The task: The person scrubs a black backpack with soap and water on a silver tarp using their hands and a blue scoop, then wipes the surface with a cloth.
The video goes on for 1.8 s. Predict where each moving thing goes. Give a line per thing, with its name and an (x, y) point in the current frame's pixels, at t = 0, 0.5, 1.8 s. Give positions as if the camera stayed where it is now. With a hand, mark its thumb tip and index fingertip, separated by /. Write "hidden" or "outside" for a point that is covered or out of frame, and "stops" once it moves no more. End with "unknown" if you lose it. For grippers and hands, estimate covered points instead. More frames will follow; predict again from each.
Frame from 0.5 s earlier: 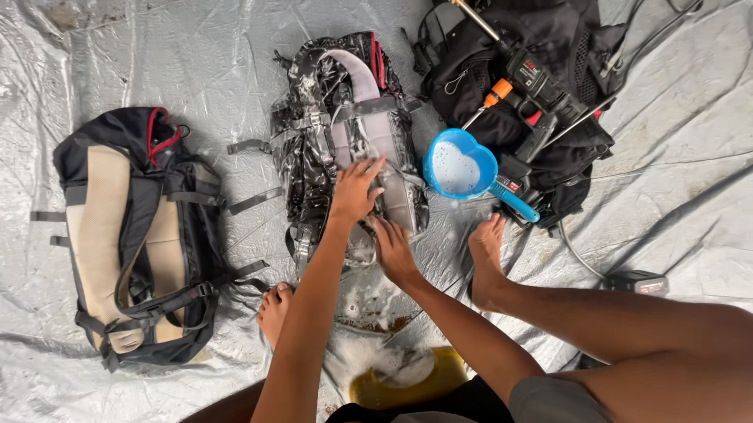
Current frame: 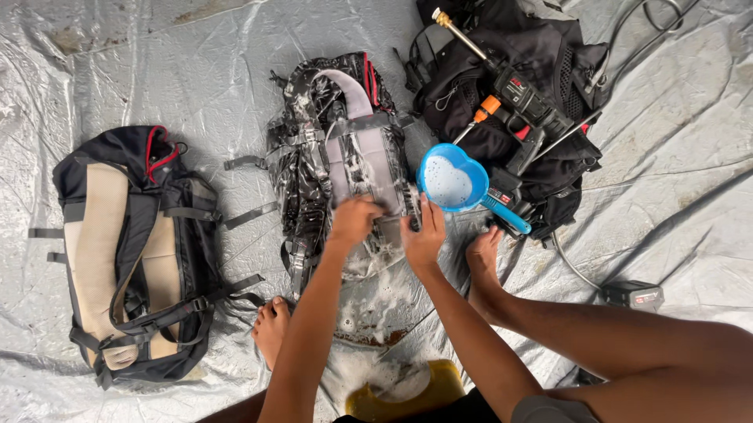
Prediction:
left hand: (380, 223)/(385, 222) (375, 252)/(368, 226) (375, 264)/(373, 210)
right hand: (416, 221)/(425, 198) (390, 239)/(399, 228) (388, 202)/(393, 187)

